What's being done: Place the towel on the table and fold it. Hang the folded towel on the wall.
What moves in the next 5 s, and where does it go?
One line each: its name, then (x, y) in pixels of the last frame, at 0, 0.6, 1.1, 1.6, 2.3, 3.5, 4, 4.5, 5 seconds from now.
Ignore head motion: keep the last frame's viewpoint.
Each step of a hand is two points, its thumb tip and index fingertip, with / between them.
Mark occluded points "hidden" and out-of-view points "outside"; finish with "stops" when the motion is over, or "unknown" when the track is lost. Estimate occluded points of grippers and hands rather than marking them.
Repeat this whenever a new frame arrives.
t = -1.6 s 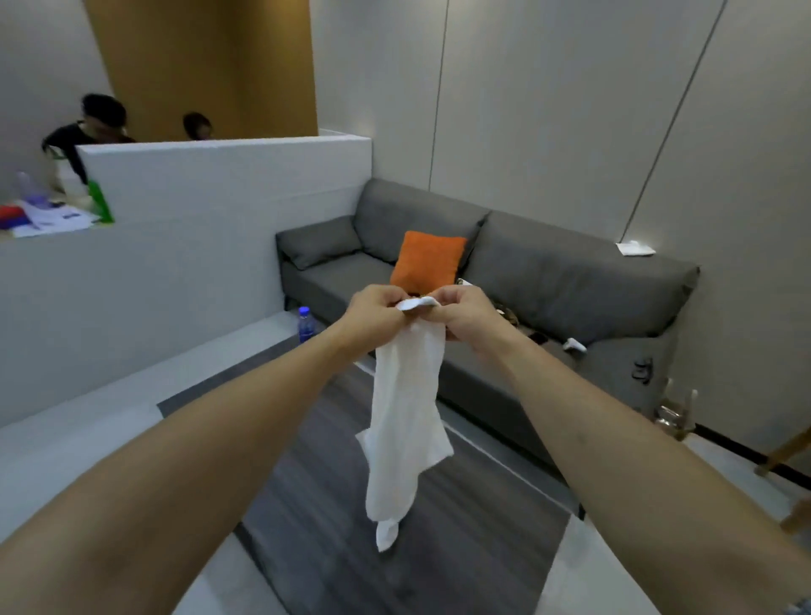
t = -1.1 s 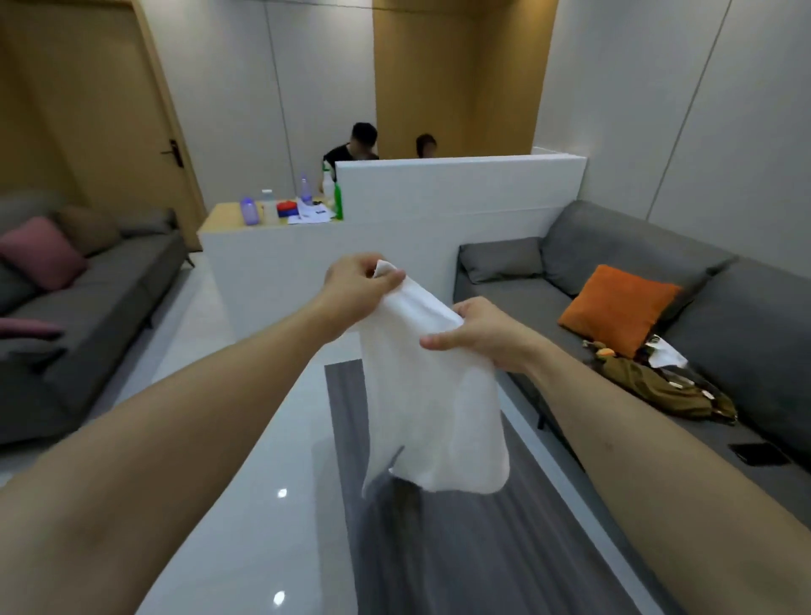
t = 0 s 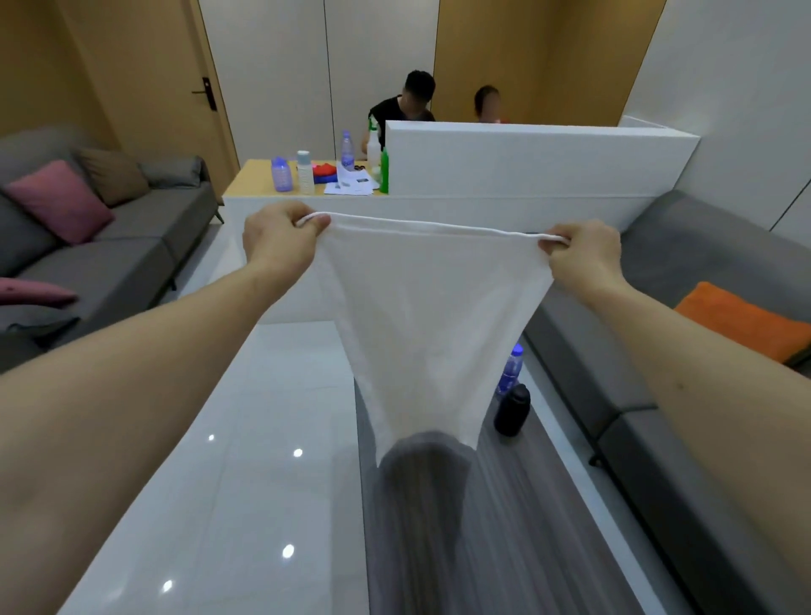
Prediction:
white towel: (428, 323) (510, 555) outside outside outside outside outside outside outside
left hand: (323, 208)/(323, 218) (405, 604)/(405, 614) outside outside outside outside outside outside outside
right hand: (553, 245)/(542, 249) (675, 583)/(641, 569) outside outside outside outside outside outside outside

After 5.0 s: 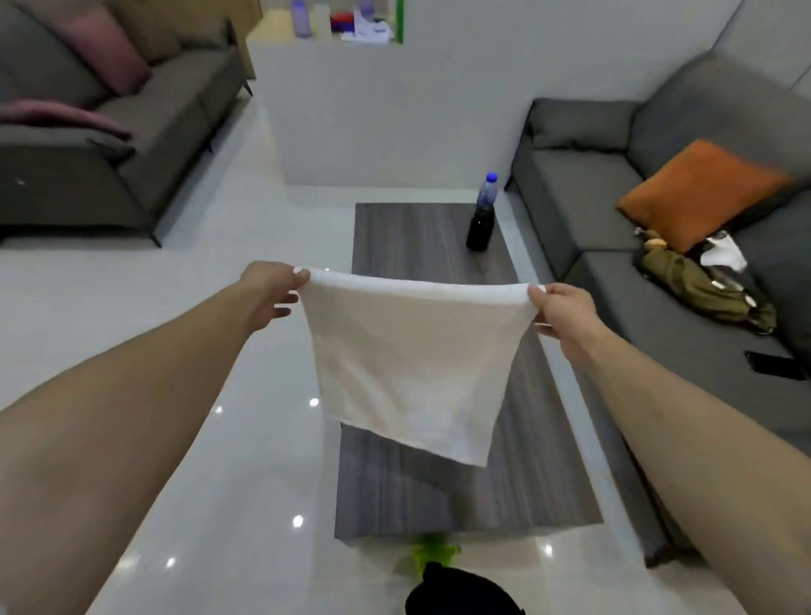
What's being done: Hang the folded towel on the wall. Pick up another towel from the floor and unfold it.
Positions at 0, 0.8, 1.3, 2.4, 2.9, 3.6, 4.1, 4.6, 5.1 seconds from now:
white towel: (416, 361) (13, 296) hidden hidden hidden hidden hidden hidden hidden
left hand: (307, 272)/(305, 273) outside unknown
right hand: (527, 288)/(527, 297) (76, 160)/(85, 145) unknown

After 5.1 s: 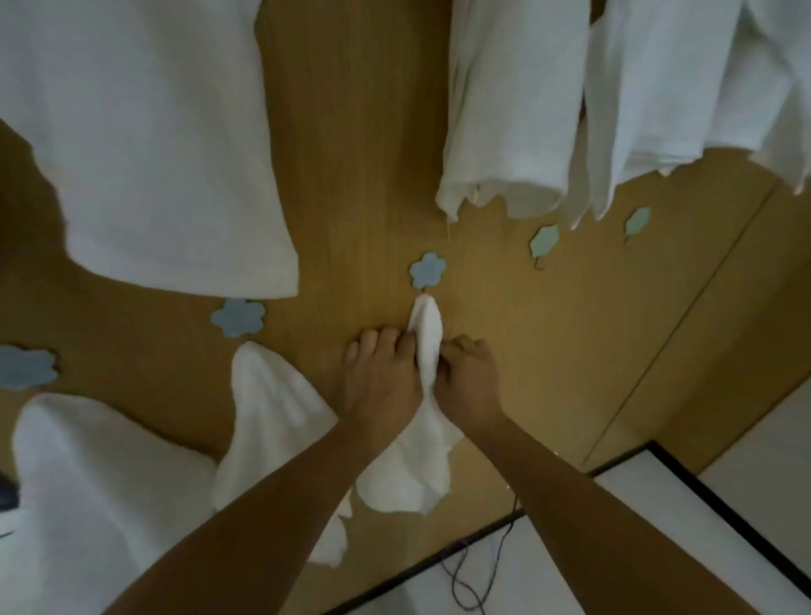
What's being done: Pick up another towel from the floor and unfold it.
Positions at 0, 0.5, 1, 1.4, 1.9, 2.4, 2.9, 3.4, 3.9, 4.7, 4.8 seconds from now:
white towel: (416, 418) (425, 392) (425, 392) hidden hidden hidden hidden hidden hidden hidden hidden
left hand: (412, 357)/(406, 344) (436, 463)/(448, 448) unknown
right hand: (447, 358)/(434, 365) (471, 514)/(465, 474) unknown

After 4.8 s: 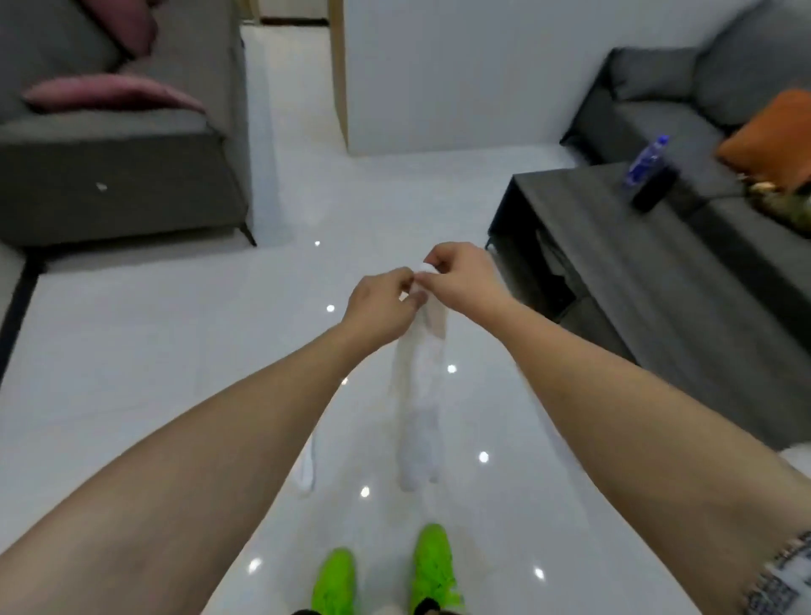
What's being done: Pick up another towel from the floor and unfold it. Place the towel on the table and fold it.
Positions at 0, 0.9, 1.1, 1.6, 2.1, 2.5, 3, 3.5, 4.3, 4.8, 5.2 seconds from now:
white towel: (421, 387) outside outside outside outside outside outside outside (763, 27) (780, 182) (776, 311)
left hand: (422, 292)/(420, 291) outside outside outside outside outside outside outside outside (795, 176)/(785, 183) (780, 373)/(774, 376)
right hand: (419, 275)/(422, 275) outside outside outside outside outside outside outside outside outside outside

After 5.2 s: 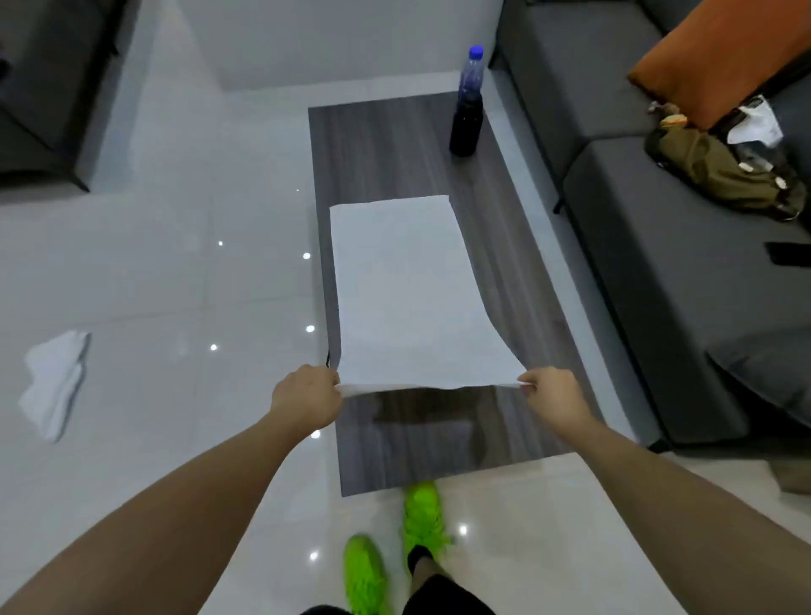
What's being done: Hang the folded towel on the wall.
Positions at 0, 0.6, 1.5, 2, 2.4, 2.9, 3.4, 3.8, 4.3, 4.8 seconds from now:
white towel: (412, 302) (406, 372) (417, 318) (415, 313) (375, 300) outside hidden hidden hidden hidden
left hand: (326, 388)/(333, 391) (313, 395)/(311, 408) (357, 366)/(341, 362) (365, 372)/(361, 375) (298, 332)/(300, 312) outside unknown
right hand: (535, 392)/(520, 385) (518, 405)/(512, 418) (480, 368)/(490, 374) (458, 379)/(460, 382) (448, 305)/(448, 288) outside unknown

